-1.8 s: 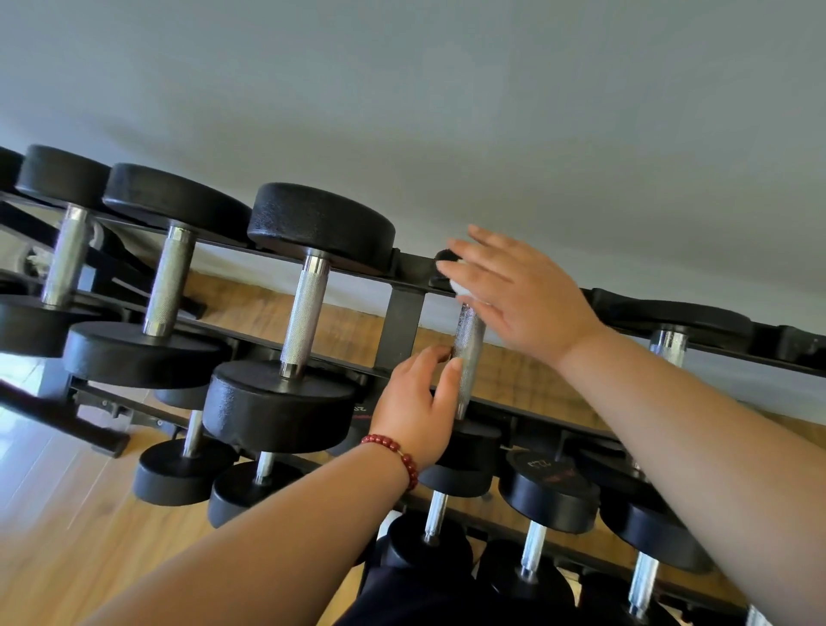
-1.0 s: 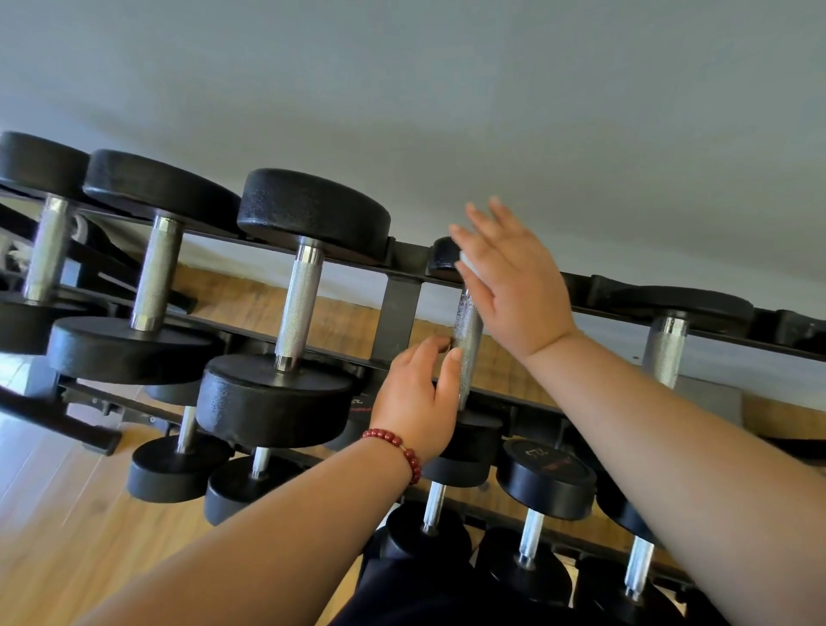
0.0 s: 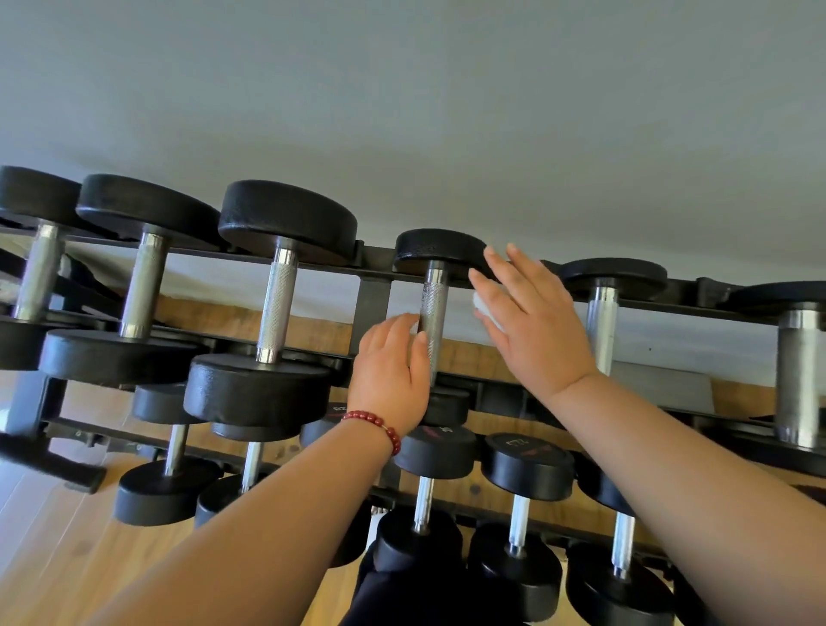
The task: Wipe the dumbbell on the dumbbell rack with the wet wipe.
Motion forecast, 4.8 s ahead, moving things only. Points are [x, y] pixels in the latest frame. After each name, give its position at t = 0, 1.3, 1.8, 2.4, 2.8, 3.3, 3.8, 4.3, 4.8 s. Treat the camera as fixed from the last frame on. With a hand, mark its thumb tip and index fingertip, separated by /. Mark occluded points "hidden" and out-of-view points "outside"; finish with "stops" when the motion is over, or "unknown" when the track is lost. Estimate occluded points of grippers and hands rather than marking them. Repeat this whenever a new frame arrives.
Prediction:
white wet wipe: [484, 306] [602, 393] [622, 360] hidden hidden hidden hidden hidden hidden
left hand: [420, 333]/[420, 316] [546, 380]/[544, 341] [593, 372]/[575, 341] [580, 360]/[568, 338] [572, 362]/[565, 338] [576, 397]/[595, 403] [587, 421]/[593, 404] [589, 420]/[588, 399] [586, 420]/[585, 400]
right hand: [485, 311]/[480, 271] [605, 413]/[610, 364] [637, 373]/[618, 331] [621, 343]/[590, 309] [615, 339]/[583, 313] [608, 379]/[579, 348] [616, 330]/[593, 306] [605, 391]/[573, 374] [609, 351]/[576, 337]

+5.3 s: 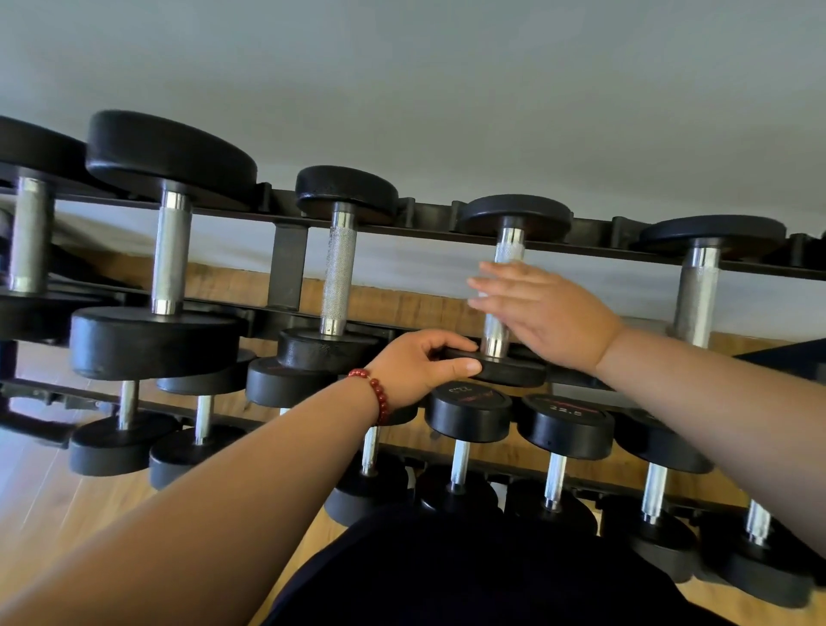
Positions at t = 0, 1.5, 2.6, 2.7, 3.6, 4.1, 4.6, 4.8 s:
white wet wipe: hidden [516, 285] [518, 297] [521, 265] [514, 313] [515, 334] [522, 326] [511, 325]
left hand: [478, 363]/[481, 345] [476, 363]/[481, 344] [470, 364]/[477, 343] [470, 364]/[479, 344] [470, 363]/[480, 346] [472, 360]/[481, 344] [478, 361]/[485, 344] [463, 326]/[469, 307]
right hand: [495, 315]/[474, 301] [513, 264]/[503, 258] [510, 269]/[493, 274] [515, 241]/[499, 247] [507, 289]/[495, 296] [503, 317]/[498, 324] [519, 306]/[509, 286] [525, 304]/[522, 270]

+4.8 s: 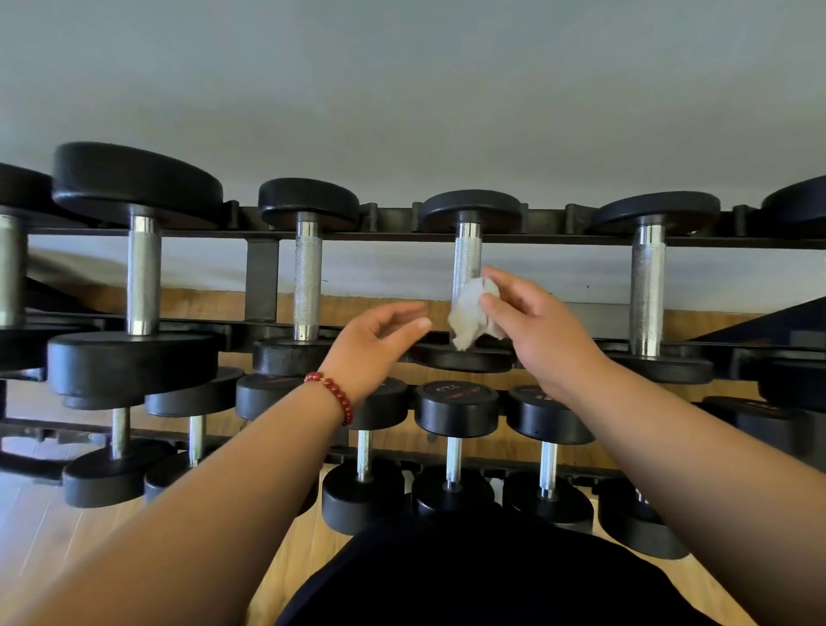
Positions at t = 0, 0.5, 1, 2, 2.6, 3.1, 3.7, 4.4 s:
white wet wipe: [471, 314] [428, 301] [442, 300] [472, 299] [456, 293] [457, 283] [458, 267] [457, 255]
left hand: [425, 319]/[430, 300] [418, 281]/[419, 275] [443, 270]/[441, 259] [471, 255]/[471, 249] [460, 268]/[446, 236] [465, 261]/[471, 258] [478, 258]/[475, 264] [457, 241]/[461, 242]
right hand: [480, 293]/[477, 261] [472, 289]/[468, 274] [463, 307]/[465, 290] [465, 332]/[479, 323] [468, 335]/[476, 328] [469, 335]/[475, 330] [474, 335]/[475, 333] [478, 335]/[478, 336]

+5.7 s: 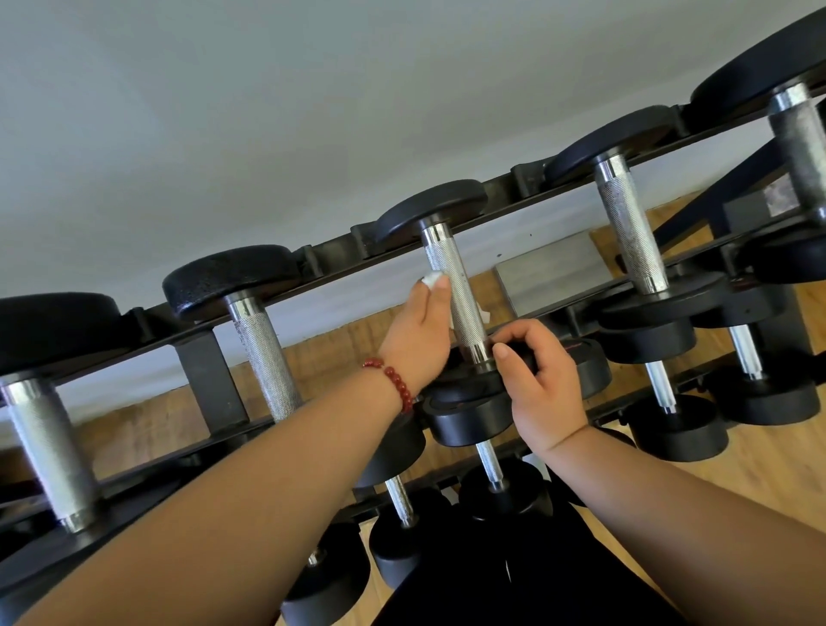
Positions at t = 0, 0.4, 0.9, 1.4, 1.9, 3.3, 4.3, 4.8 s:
white wet wipe: [439, 290] [446, 299] [454, 332] [457, 328] [458, 331] [477, 311] [471, 267] [449, 243]
left hand: [443, 269]/[457, 279] [440, 268]/[455, 269] [476, 314]/[474, 326] [487, 311]/[483, 318] [493, 323]/[476, 320] [442, 260]/[460, 299] [474, 244]/[468, 261] [456, 247]/[453, 241]

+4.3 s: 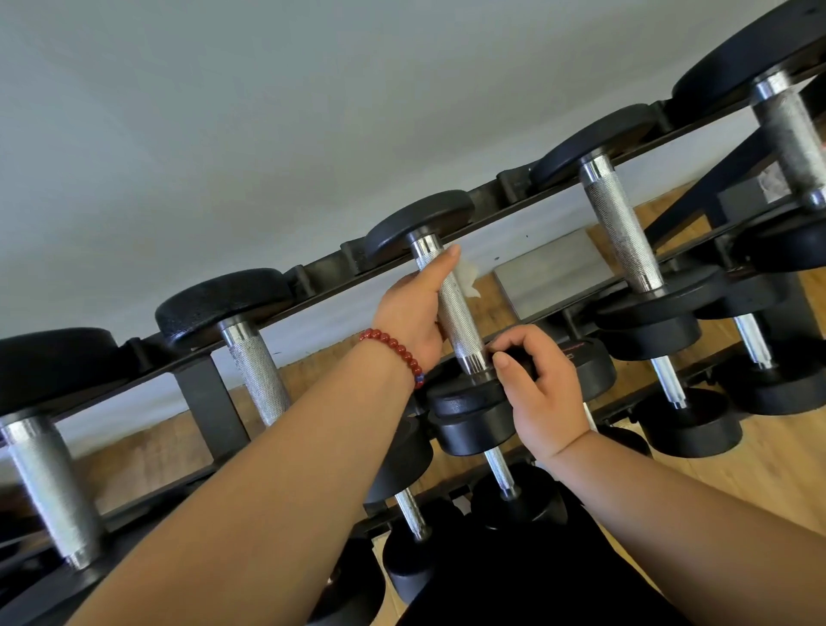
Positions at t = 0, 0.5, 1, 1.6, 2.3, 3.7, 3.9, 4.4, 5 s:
white wet wipe: [462, 276] [438, 254] [446, 273] [440, 272] [459, 349] [440, 363] [439, 361] [479, 364] [564, 390]
left hand: [463, 253]/[459, 270] [445, 258]/[442, 251] [454, 272]/[461, 270] [453, 267]/[454, 270] [442, 298]/[467, 325] [466, 352]/[472, 339] [449, 356]/[455, 327] [480, 434]/[470, 367] [563, 487]/[579, 396]
right hand: [494, 352]/[487, 353] [493, 351]/[486, 354] [497, 350]/[489, 355] [497, 354]/[489, 356] [498, 356]/[494, 335] [499, 356]/[492, 342] [494, 362]/[489, 347] [536, 381]/[529, 341] [636, 438]/[607, 376]

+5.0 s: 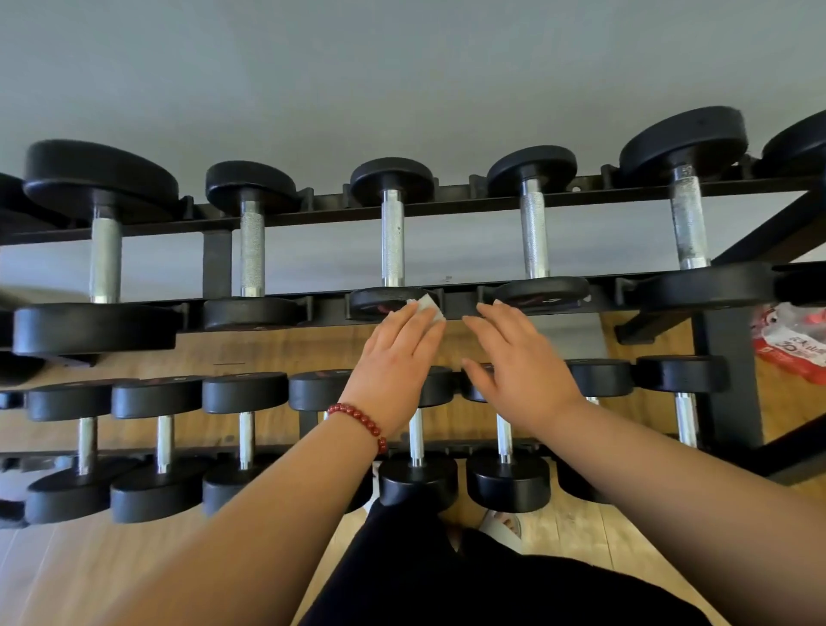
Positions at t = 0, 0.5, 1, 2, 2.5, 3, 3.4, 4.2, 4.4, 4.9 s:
white wet wipe: [429, 308] [435, 268] [474, 252] [542, 224] [533, 208] [530, 198] [525, 189] [520, 195] [523, 206] [518, 207]
left hand: [403, 376]/[436, 316] [429, 324]/[461, 269] [465, 287]/[496, 233] [545, 236]/[542, 204] [542, 213]/[519, 188] [547, 198]/[534, 200] [547, 181]/[549, 194] [556, 198]/[554, 204] [555, 209]/[553, 216] [536, 174]/[531, 221]
right hand: [464, 360]/[465, 316] [485, 326]/[490, 290] [532, 301]/[540, 263] [577, 230]/[565, 215] [563, 232]/[556, 211] [562, 242]/[547, 241] [539, 259]/[543, 240] [553, 258]/[545, 247] stops

